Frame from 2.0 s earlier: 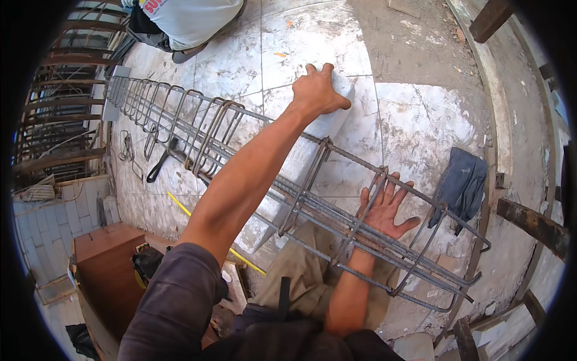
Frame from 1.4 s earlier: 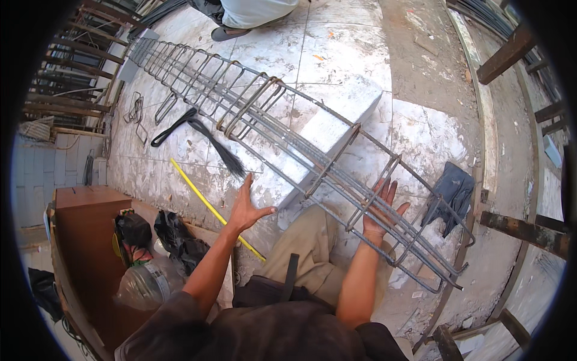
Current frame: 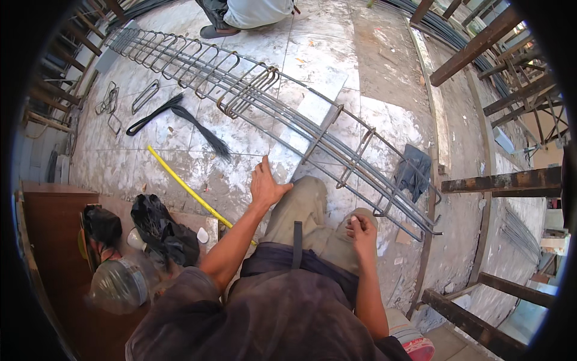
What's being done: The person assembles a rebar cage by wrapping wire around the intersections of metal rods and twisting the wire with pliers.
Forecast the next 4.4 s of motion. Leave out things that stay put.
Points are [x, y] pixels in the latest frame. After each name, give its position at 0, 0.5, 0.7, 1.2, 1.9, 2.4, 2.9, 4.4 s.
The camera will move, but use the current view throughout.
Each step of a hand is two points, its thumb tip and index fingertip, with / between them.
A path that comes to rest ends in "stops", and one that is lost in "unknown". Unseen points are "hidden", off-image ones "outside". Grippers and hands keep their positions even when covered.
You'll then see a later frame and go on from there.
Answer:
rectangular steel stirrup: [254, 94] [254, 94] [254, 94] [254, 94] [254, 94] [254, 94] [254, 94] [281, 94]
left hand: [288, 186]/[264, 156] [276, 181]/[257, 149] [277, 181]/[258, 149] [281, 192]/[279, 177] [295, 195]/[294, 182] [295, 199]/[294, 185] [267, 148]/[262, 138] [268, 101]/[264, 101]
right hand: [354, 217]/[352, 217] [379, 274]/[377, 274] [374, 270]/[373, 271] [428, 234]/[426, 234] [425, 220]/[427, 216] [440, 213]/[440, 209] [429, 246]/[430, 248] [370, 278]/[369, 278]

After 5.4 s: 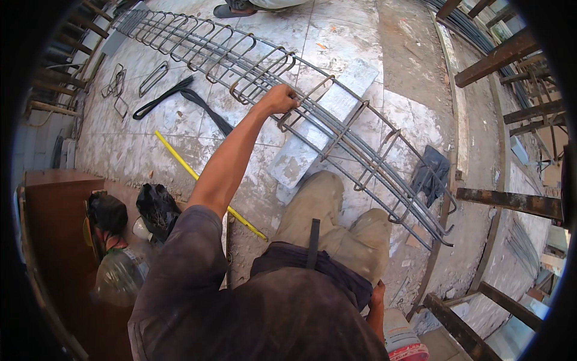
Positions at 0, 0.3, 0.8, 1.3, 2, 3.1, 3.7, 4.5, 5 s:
left hand: [298, 106]/[293, 101] [298, 105]/[294, 103] [297, 107]/[292, 103] [298, 108]/[295, 103] [281, 166]/[267, 155] [275, 163]/[274, 162] [286, 135]/[279, 129] stops
right hand: [371, 278]/[368, 274] [370, 276]/[368, 274] [369, 274]/[366, 269] [369, 277]/[366, 272] [425, 120]/[424, 115] [350, 65]/[352, 65] [349, 88]/[351, 82] [332, 77]/[330, 73] [334, 78]/[331, 74]

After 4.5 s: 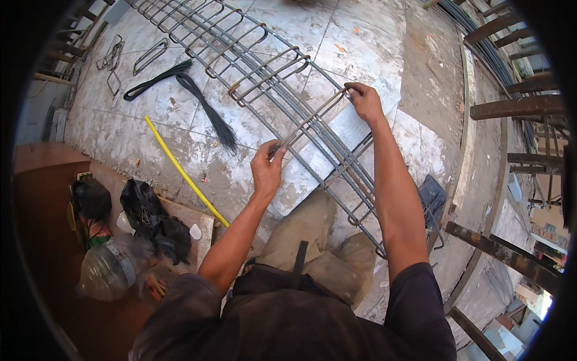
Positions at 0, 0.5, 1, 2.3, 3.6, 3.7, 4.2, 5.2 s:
rectangular steel stirrup: [311, 120] [312, 121] [313, 121] [319, 111] [315, 116] stops
left hand: [283, 149]/[278, 143] [283, 151]/[279, 145] [284, 151]/[280, 145] [314, 115]/[312, 107] [313, 116]/[312, 107] [314, 116]/[313, 108] [313, 115]/[311, 107] [210, 180]/[208, 175]
right hand: [348, 91]/[345, 86] [349, 93]/[346, 88] [354, 93]/[352, 86] [383, 264]/[382, 259] [379, 266]/[378, 261] [379, 266]/[378, 261] [376, 272]/[376, 268] [370, 291]/[371, 289]

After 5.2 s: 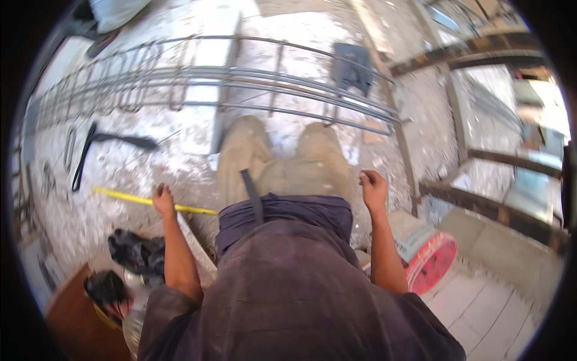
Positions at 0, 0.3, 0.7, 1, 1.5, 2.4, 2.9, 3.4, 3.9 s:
black-handled pliers: hidden [340, 214] [334, 213] [332, 212] [329, 215] [342, 189] [350, 175] [330, 135] [339, 150]
short piece of thin tie wire: hidden hidden hidden hidden hidden [381, 211] [397, 197] [451, 196] [419, 181]
left hand: [170, 183]/[167, 182] [186, 171]/[184, 168] [183, 181]/[180, 177] [187, 181]/[183, 176] [198, 172]/[195, 167] [341, 175]/[341, 162] [374, 208]/[381, 190] [382, 153]/[380, 138] [416, 185]/[409, 178]
right hand: [366, 178]/[365, 177] [356, 219]/[356, 221] [326, 233]/[342, 223] [337, 231]/[342, 224] [340, 237]/[343, 236] [385, 212]/[385, 209] [402, 203]/[402, 196] [461, 196]/[458, 189] [425, 178]/[425, 173]

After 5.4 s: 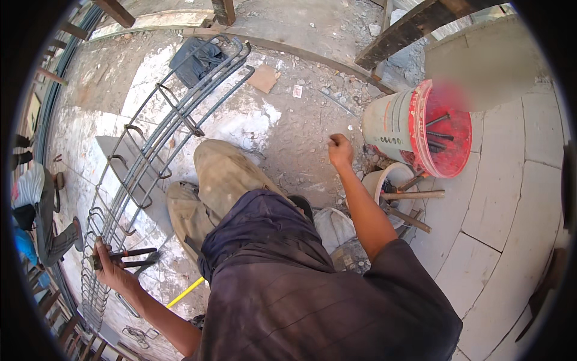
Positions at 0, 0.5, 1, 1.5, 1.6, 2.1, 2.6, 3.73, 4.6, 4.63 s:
black-handled pliers: [123, 259] [134, 270] [173, 203] [176, 206] [179, 207] [176, 202] [169, 235] hidden [180, 274] [180, 274]
short piece of thin tie wire: hidden [347, 145] [161, 202] [160, 226] [160, 227] [159, 233] [183, 247] [151, 226] [136, 200] [134, 199]
left hand: [96, 245]/[99, 241] [109, 249]/[113, 246] [132, 197]/[143, 194] [136, 217]/[143, 211] [140, 219]/[147, 214] [156, 239]/[157, 231] [181, 262]/[177, 249] [137, 256]/[134, 253] [139, 225]/[145, 217] [137, 222]/[143, 216]
right hand: [325, 142]/[327, 138] [341, 147]/[343, 145] [183, 204]/[179, 199] [178, 232]/[174, 226] [175, 236]/[172, 228] [162, 236]/[153, 223] [179, 242]/[188, 242] [153, 226]/[153, 221] [133, 180]/[132, 181] [130, 179]/[129, 180]

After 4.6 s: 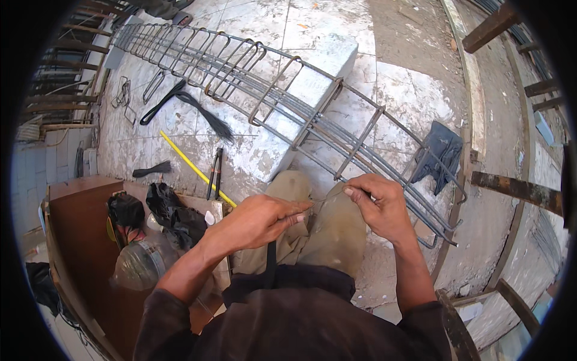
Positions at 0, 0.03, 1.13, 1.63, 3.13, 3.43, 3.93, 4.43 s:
short piece of thin tie wire: [328, 197] [328, 191] [299, 107] [236, 125] [262, 127] [265, 130] [267, 126] [266, 124]
left hand: [302, 213]/[306, 203] [304, 208]/[307, 198] [268, 111]/[276, 105] [225, 134]/[231, 134] [265, 128]/[270, 117] [267, 128]/[272, 128] [269, 124]/[275, 130] [262, 115]/[271, 125]
right hand: [351, 190]/[349, 185] [351, 183]/[349, 177] [319, 104]/[319, 102] [280, 115]/[285, 113] [255, 131]/[257, 126] [261, 139]/[257, 131] [264, 140]/[262, 130] [263, 129]/[277, 122]

